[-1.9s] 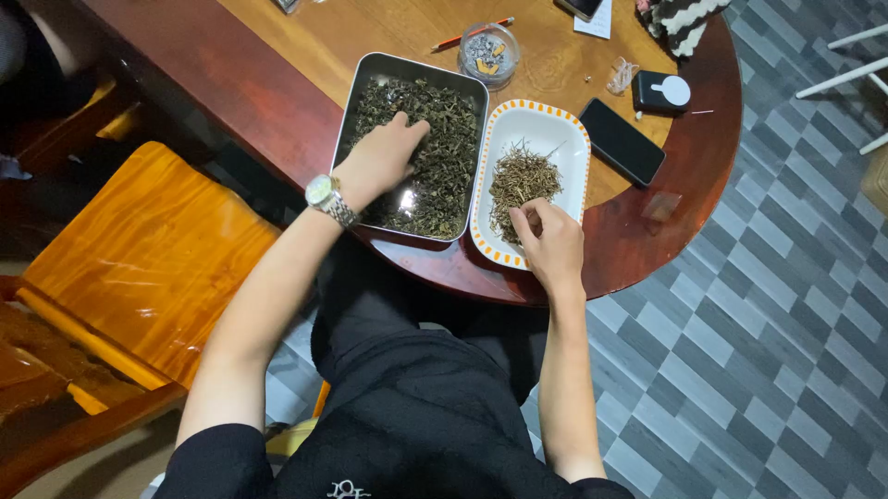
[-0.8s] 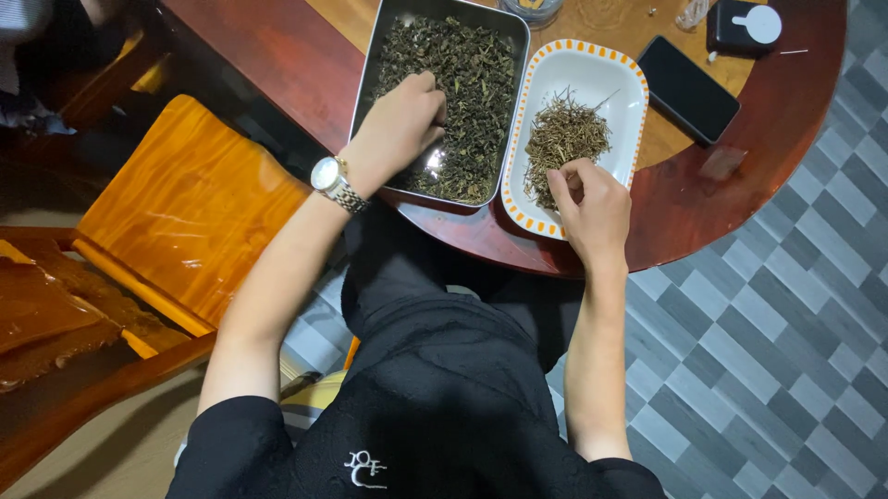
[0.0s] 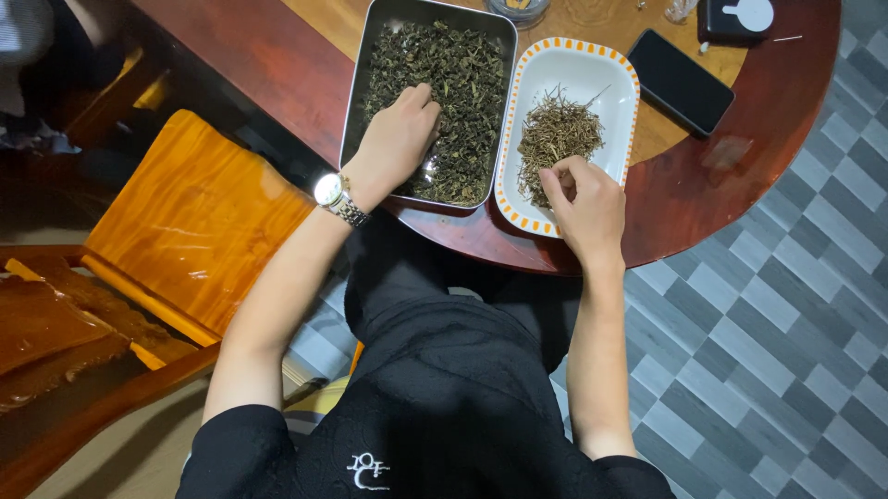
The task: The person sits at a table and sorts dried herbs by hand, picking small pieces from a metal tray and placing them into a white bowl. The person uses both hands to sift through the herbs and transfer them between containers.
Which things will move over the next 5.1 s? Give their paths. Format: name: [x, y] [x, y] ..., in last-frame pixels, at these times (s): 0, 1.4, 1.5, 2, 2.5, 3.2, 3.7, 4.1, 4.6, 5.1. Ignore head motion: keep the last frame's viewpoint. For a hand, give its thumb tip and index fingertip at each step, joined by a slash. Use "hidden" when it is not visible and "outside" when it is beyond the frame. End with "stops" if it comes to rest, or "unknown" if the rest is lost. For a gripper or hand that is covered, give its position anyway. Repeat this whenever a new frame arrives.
left hand: [436, 121]/[425, 128] [522, 170]/[518, 170] [489, 164]/[481, 167] [418, 163]/[418, 132] [361, 134]/[370, 139] [375, 135]/[382, 132] [514, 170]/[536, 141] [537, 174]/[559, 159] [465, 118]/[467, 59] [423, 117]/[436, 103]
right hand: [547, 173]/[553, 185] [551, 169]/[553, 176] [547, 172]/[550, 174] [542, 174]/[547, 167] [544, 175]/[543, 174] [540, 173]/[545, 168] [548, 168]/[548, 173] [551, 170]/[555, 177] [556, 171]/[551, 175] [549, 171]/[552, 167]

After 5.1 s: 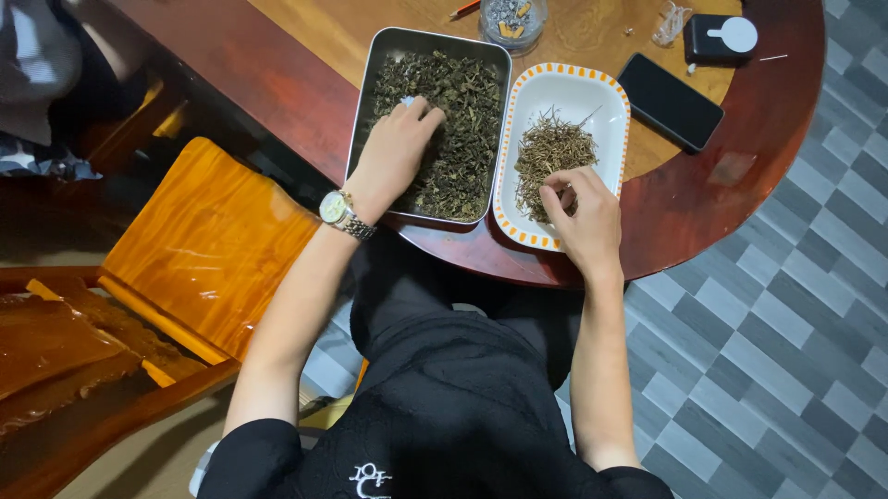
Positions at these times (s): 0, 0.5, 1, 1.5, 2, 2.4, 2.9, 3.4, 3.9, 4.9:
dried green herb leaves: [437, 130] [436, 129] [436, 132] [434, 129] [434, 131] [434, 134] [435, 134] [433, 135] [435, 138] [412, 130]
left hand: [424, 138]/[436, 125] [456, 145]/[465, 114] [444, 125]/[448, 117] [466, 171]/[464, 135] [441, 121]/[443, 123] [495, 134]/[495, 76] [433, 112]/[457, 103] [495, 117]/[497, 71] [442, 116]/[465, 102] [412, 172]/[394, 123]
right hand: [544, 187]/[547, 183] [544, 188]/[547, 184] [543, 191]/[547, 185] [545, 191]/[544, 190] [544, 192]/[543, 191] [543, 192]/[544, 191] [544, 192]/[545, 190] [543, 194]/[543, 192] [541, 192]/[540, 191] [432, 195]/[424, 133]

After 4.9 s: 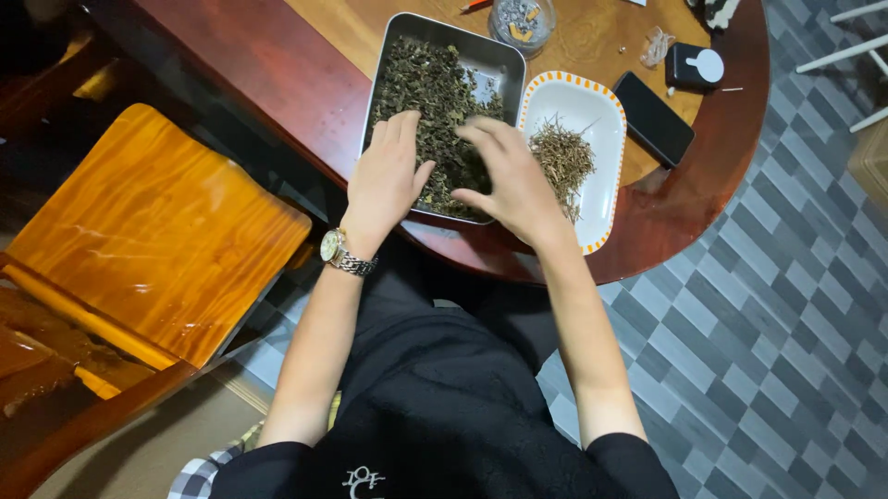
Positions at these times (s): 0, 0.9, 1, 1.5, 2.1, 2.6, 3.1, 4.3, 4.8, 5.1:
left hand: [429, 168]/[417, 116] [426, 162]/[421, 123] [426, 162]/[420, 124] [430, 163]/[423, 132] [439, 159]/[431, 150] [431, 161]/[422, 148] [427, 165]/[422, 142] stops
right hand: [454, 193]/[456, 130] [444, 146]/[442, 136] [444, 148]/[446, 139] [465, 144]/[469, 141] [457, 151]/[457, 150] [577, 166]/[580, 165] [439, 180]/[437, 113] [451, 115]/[435, 82] [435, 132]/[435, 59] [449, 104]/[439, 75]

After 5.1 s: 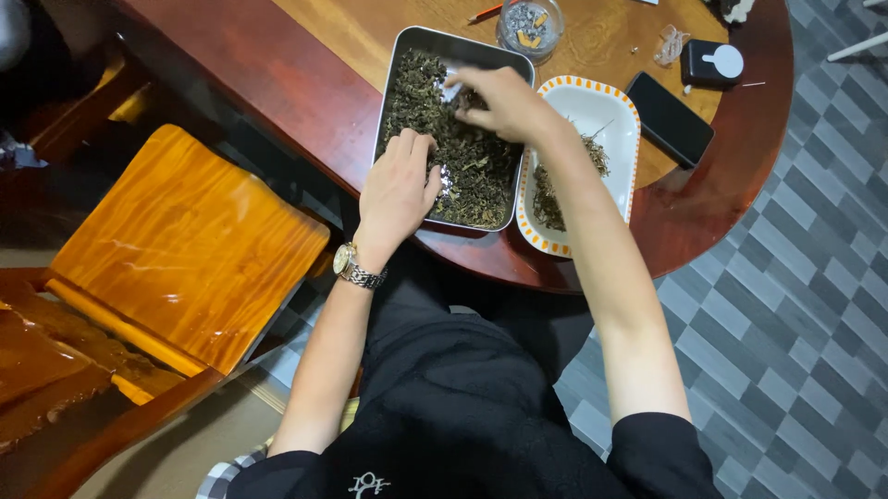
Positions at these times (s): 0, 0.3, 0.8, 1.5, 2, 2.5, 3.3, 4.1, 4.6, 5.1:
left hand: [434, 168]/[432, 153] [437, 166]/[431, 152] [436, 167]/[433, 155] [438, 165]/[435, 151] [444, 168]/[440, 162] [445, 166]/[441, 159] [442, 170]/[449, 136] [442, 168]/[433, 165] stops
right hand: [458, 115]/[447, 87] [489, 188]/[458, 108] [474, 132]/[456, 108] [473, 184]/[451, 117] [458, 155]/[445, 100] [450, 154]/[437, 106] [479, 139]/[482, 125] [438, 89]/[438, 86] [447, 88]/[448, 89] [485, 119]/[488, 119]

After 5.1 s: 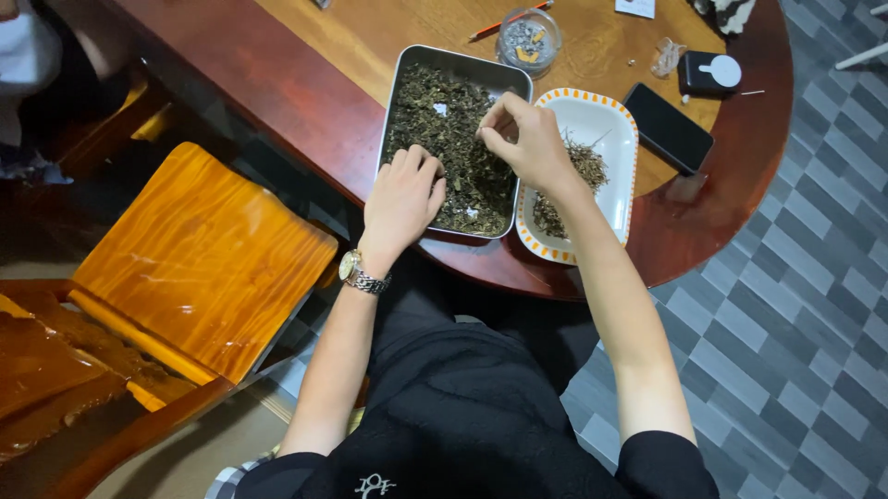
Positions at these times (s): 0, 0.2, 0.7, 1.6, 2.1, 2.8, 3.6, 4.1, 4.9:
left hand: [442, 181]/[436, 174] [442, 182]/[437, 178] [441, 181]/[437, 176] [445, 181]/[443, 176] [475, 189]/[466, 179] [508, 194]/[514, 132] [459, 117]/[490, 98] [504, 175]/[514, 148] [451, 192]/[457, 163]
right hand: [483, 132]/[485, 133] [479, 145]/[482, 136] [561, 184]/[560, 177] [512, 211]/[519, 210] [549, 206]/[548, 208] [546, 209]/[545, 209] stops

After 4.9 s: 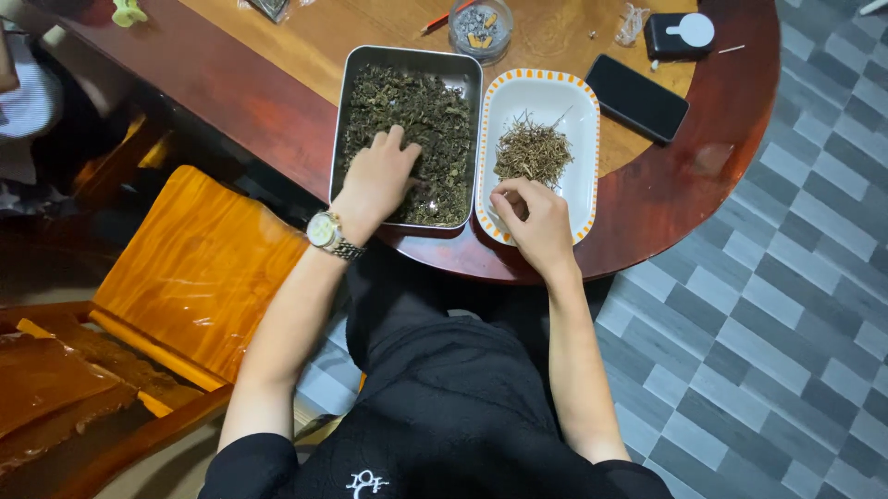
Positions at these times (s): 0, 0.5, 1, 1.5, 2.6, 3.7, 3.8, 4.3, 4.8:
left hand: [410, 184]/[412, 154] [408, 166]/[419, 156] [445, 164]/[443, 112] [407, 176]/[401, 142] [403, 164]/[395, 158] [397, 161]/[401, 124] [394, 157]/[401, 131] [409, 156]/[405, 146] [393, 179]/[373, 143]

